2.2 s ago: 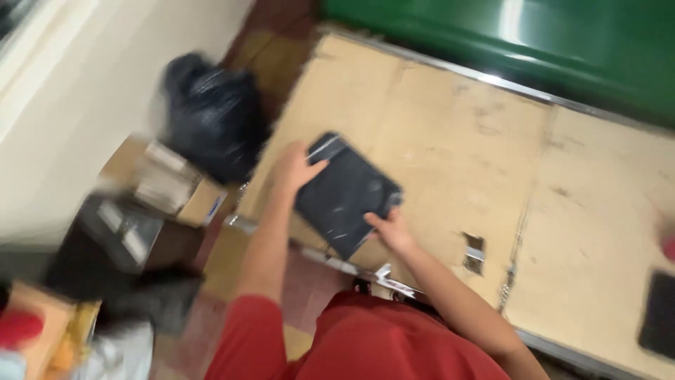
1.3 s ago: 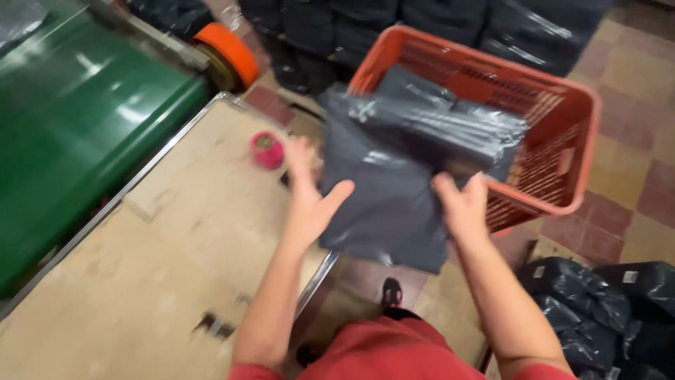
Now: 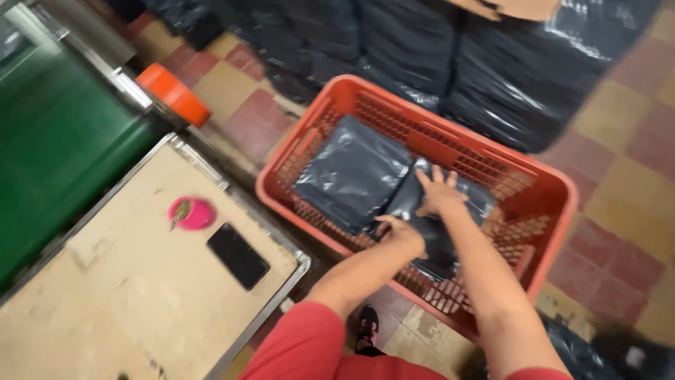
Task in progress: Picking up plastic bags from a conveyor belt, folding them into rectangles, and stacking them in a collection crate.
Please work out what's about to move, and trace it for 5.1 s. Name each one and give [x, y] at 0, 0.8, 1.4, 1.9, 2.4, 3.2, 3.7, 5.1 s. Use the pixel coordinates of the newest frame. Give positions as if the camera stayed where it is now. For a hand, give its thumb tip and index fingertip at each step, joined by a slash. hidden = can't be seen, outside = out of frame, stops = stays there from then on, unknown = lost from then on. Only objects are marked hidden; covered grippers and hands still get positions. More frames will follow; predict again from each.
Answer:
left hand: [401, 244]/[392, 247] outside outside outside outside outside outside outside
right hand: [420, 218]/[421, 172] [241, 304]/[224, 270] [112, 374]/[120, 325] [119, 359]/[123, 321] [112, 367]/[119, 327] [106, 371]/[112, 330] [111, 368]/[121, 331] [75, 242]/[82, 243]

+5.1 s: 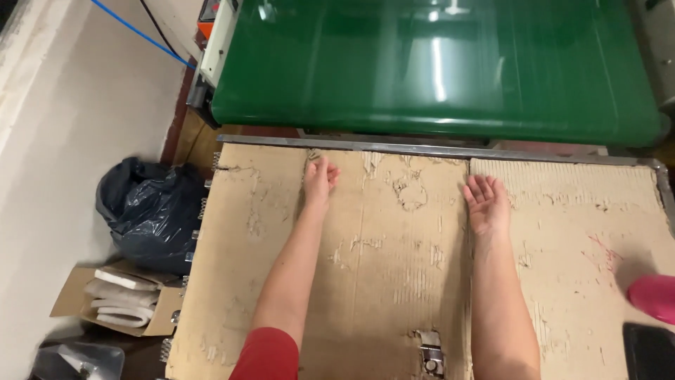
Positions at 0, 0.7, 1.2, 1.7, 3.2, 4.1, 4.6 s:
black plastic bag: hidden [335, 74] [262, 329] [258, 360] [309, 284] [299, 362] [294, 361]
black plastic bag: hidden [531, 74] [528, 213] stops
left hand: [324, 157]/[328, 164] [295, 154]/[309, 157] [285, 368]/[274, 344] [225, 286]/[210, 247] [338, 281]/[328, 255] [241, 291]/[227, 274] [302, 333]/[279, 298]
right hand: [499, 179]/[489, 178] [502, 155]/[488, 160] [396, 379]/[432, 339] [406, 299]/[412, 284] [368, 197]/[375, 168] [396, 377]/[387, 357] [329, 319]/[340, 282]

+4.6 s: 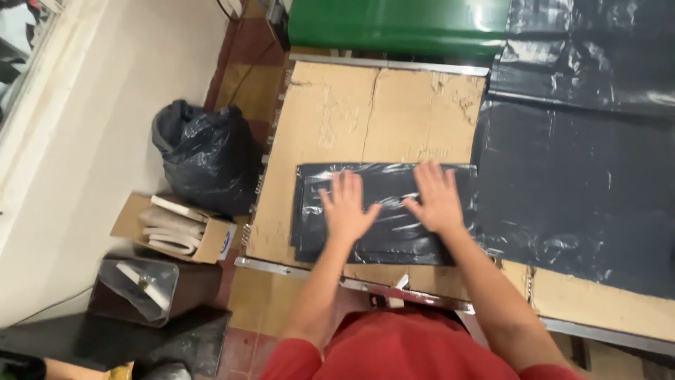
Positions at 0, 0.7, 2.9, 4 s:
black plastic bag: [385, 213] [389, 245] [370, 215] [370, 215]
black plastic bag: [580, 148] [580, 148] [567, 263] [501, 215]
left hand: [379, 212]/[358, 182] [371, 244]/[374, 249] outside/[579, 367] [547, 171]/[545, 154]
right hand: [401, 204]/[415, 171] [403, 293]/[391, 288] outside [616, 134]/[631, 133]

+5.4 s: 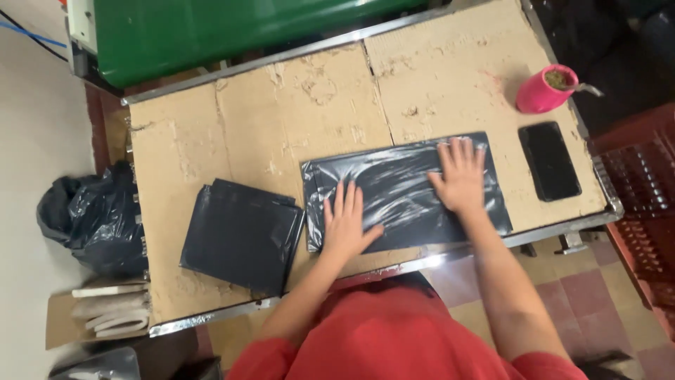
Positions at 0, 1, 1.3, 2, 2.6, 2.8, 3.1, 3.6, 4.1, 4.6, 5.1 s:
black plastic bag: [243, 234] [243, 234] [243, 234] [243, 234] [248, 240] [247, 235] [253, 241] [414, 258] outside outside outside
black plastic bag: [401, 195] [475, 195] [481, 192] [251, 221] [255, 229] [254, 226] [256, 235] [410, 246] outside outside outside
left hand: [381, 233]/[361, 193] [430, 177]/[416, 179] [424, 176]/[422, 173] [183, 240]/[169, 244] [204, 229]/[181, 216] [217, 223]/[189, 208] [226, 207]/[211, 202] [438, 266]/[445, 249] [539, 249]/[543, 236] [538, 229]/[526, 219] [592, 222]/[579, 211]
right hand: [427, 176]/[439, 145] [498, 230]/[493, 232] [501, 235]/[498, 234] [284, 245]/[286, 235] [270, 277]/[265, 251] [258, 305]/[238, 288] [256, 283]/[248, 252] [470, 270]/[465, 242] outside outside outside

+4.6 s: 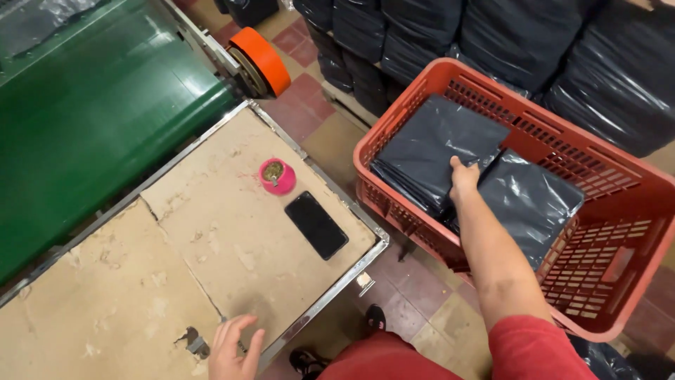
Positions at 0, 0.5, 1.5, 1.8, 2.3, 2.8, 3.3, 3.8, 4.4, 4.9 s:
pink mate cup with metal straw: [277, 176] [277, 176] [278, 178] [227, 223] outside outside outside [122, 360] [269, 181] [263, 186]
left hand: [261, 330]/[258, 320] [283, 310]/[281, 299] outside outside outside outside outside [144, 379]/[149, 372] [136, 367]/[142, 364] [61, 305]/[66, 305]
right hand: [454, 155]/[462, 153] [401, 175]/[415, 139] [272, 204]/[273, 166] [212, 270]/[221, 211] outside outside outside outside/[80, 336] [252, 203]/[270, 169] [199, 231]/[208, 223]

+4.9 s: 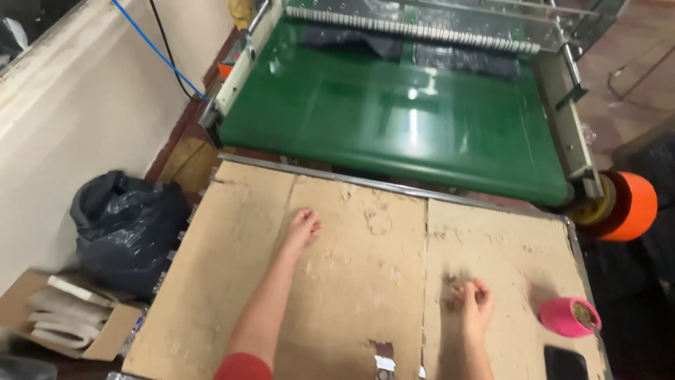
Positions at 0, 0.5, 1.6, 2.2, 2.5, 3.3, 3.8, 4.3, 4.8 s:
black plastic bag: [353, 40] [353, 40] outside [259, 310] [262, 309] [294, 291] [268, 339] [275, 352] [280, 323]
left hand: [316, 213]/[316, 214] [296, 161]/[312, 168] outside [197, 369]/[178, 372] [199, 366]/[191, 375] [268, 258]/[286, 255] [200, 268]/[222, 276] [229, 291]/[223, 282] [281, 302]/[278, 273]
right hand: [469, 284]/[476, 282] [466, 199]/[451, 211] outside [351, 326]/[365, 318] [360, 339]/[376, 331] [342, 217]/[346, 210] [360, 372]/[341, 363] [346, 324]/[349, 303] [286, 286]/[293, 266]

